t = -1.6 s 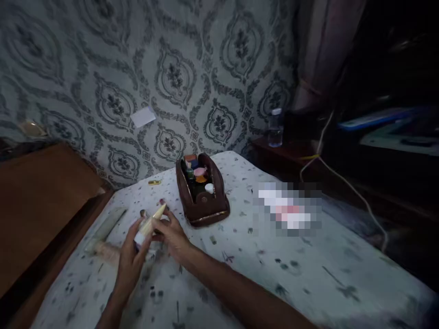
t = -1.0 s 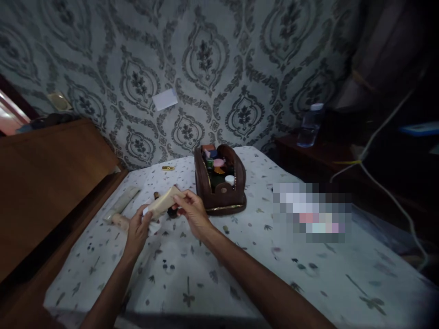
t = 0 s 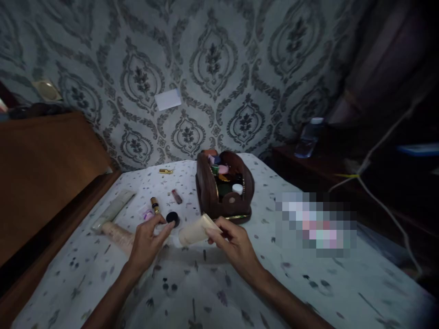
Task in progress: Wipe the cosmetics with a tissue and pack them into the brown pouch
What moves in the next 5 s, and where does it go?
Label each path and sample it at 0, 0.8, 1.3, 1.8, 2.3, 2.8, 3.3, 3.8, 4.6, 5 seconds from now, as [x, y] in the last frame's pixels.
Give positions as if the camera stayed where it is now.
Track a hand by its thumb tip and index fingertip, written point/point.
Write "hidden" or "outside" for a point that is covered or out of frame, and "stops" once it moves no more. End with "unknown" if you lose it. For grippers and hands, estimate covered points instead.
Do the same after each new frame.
cream-yellow tube with white cap: [197, 231] [259, 226] [239, 228] [222, 229] [208, 231] [211, 236] [224, 218] stops
white tissue: [162, 232] hidden hidden [161, 197] [180, 216] [179, 222] [199, 223] [216, 222] [216, 200] [216, 200]
small round black jar: [172, 219] [172, 219] [172, 219] [172, 219] [175, 222] [177, 225] [199, 230] [216, 230] [265, 190] [223, 172]
left hand: [172, 221]/[166, 229] [208, 196]/[220, 186] [207, 196]/[220, 183] [160, 181]/[162, 183] [175, 226]/[177, 212] [177, 225]/[178, 217] [198, 229]/[201, 219] [215, 226]/[211, 229] [209, 193]/[219, 183] [206, 194]/[220, 181]
right hand: [207, 227]/[211, 240] [273, 223]/[276, 239] unknown

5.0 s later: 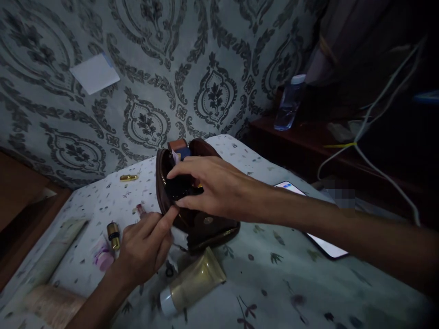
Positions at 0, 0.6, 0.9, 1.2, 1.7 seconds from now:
right hand: [180, 198]/[169, 181] [177, 198]/[172, 191] [180, 197]/[174, 194] [187, 188]/[184, 191] [194, 204]/[198, 214]

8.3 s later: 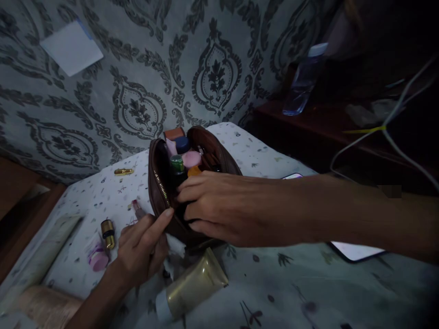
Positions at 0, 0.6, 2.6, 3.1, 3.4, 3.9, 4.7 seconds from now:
cream-yellow tube with white cap: [191, 287] [191, 287] [206, 311] outside outside [232, 147] [182, 161]
white tissue: [175, 245] [167, 255] [171, 251] outside outside [182, 293] [200, 309]
left hand: [159, 229]/[172, 206] [160, 233]/[169, 209] [160, 232]/[172, 210] [153, 293]/[181, 265] [162, 282]/[188, 300] [172, 261]/[166, 285] [195, 283]/[183, 305]

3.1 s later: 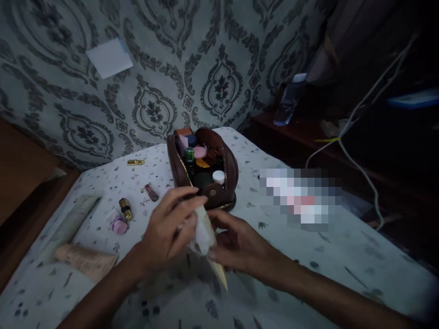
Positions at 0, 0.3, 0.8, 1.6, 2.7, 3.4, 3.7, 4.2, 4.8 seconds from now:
cream-yellow tube with white cap: [211, 250] [207, 257] [234, 137] [199, 148] [189, 164] stops
white tissue: [202, 232] [186, 239] [196, 229] [205, 243] [212, 248] [210, 241] [212, 253] [160, 246] [147, 242]
left hand: [187, 211]/[202, 200] [192, 206]/[203, 223] [191, 209]/[184, 227] [203, 227]/[193, 243] [205, 232]/[198, 245] [204, 228]/[194, 241] [207, 240]/[200, 253] [152, 240]/[154, 247] [141, 242]/[145, 240]
right hand: [202, 252]/[196, 222] [219, 286]/[199, 235] [221, 144]/[233, 124] [190, 152]/[198, 134] [189, 166]/[190, 165] [203, 153]/[202, 161] [207, 198]/[208, 204] [154, 231]/[149, 232] [149, 205]/[143, 203]

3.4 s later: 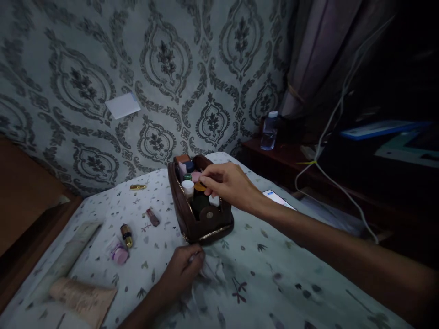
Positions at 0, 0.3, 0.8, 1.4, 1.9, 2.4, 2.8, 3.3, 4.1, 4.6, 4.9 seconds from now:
white tissue: [211, 267] [214, 280] [161, 275] [148, 271] [142, 256] [134, 269] [149, 258] [142, 270] [141, 288] [135, 292] [133, 285]
small mauve lip gloss: [152, 217] [152, 217] [152, 217] [150, 221] [147, 264] [142, 262] [154, 262] [163, 240] [151, 265] [148, 264] [145, 268]
left hand: [204, 252]/[196, 268] [208, 265]/[201, 281] [153, 268]/[155, 277] [142, 271]/[146, 270] [142, 238]/[143, 246] [130, 240]/[139, 234] [144, 249]/[155, 235] [145, 272]/[152, 251] [137, 268]/[146, 243] [132, 265]/[143, 245] [129, 260]/[137, 240]
right hand: [199, 181]/[198, 188] [203, 219]/[204, 226] [156, 257]/[151, 258] [151, 231]/[145, 229] [136, 276]/[143, 265] [133, 282]/[142, 267] [135, 277]/[145, 269] [145, 261]/[160, 231] [134, 281]/[148, 275] [134, 281]/[147, 275] [134, 278]/[142, 274]

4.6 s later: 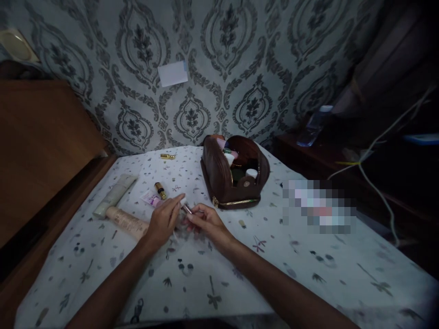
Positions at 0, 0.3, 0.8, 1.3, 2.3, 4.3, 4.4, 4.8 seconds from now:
white tissue: [180, 224] [177, 220] [188, 214] [183, 211] [192, 211] [196, 219] [196, 220] [190, 209]
small mauve lip gloss: [187, 210] [187, 211] [191, 214] [193, 212] [196, 198] hidden hidden hidden
left hand: [179, 205]/[185, 195] [176, 202]/[179, 192] [186, 212]/[193, 200] [181, 207]/[187, 193] [188, 218]/[194, 202] [187, 224]/[198, 216] [187, 225]/[199, 217] [184, 213]/[192, 201]
right hand: [186, 213]/[190, 215] [189, 211]/[187, 213] [191, 212]/[190, 212] [193, 207]/[189, 204] [193, 208]/[195, 204] [234, 135]/[237, 137] [236, 131]/[240, 135] [198, 202]/[204, 212]

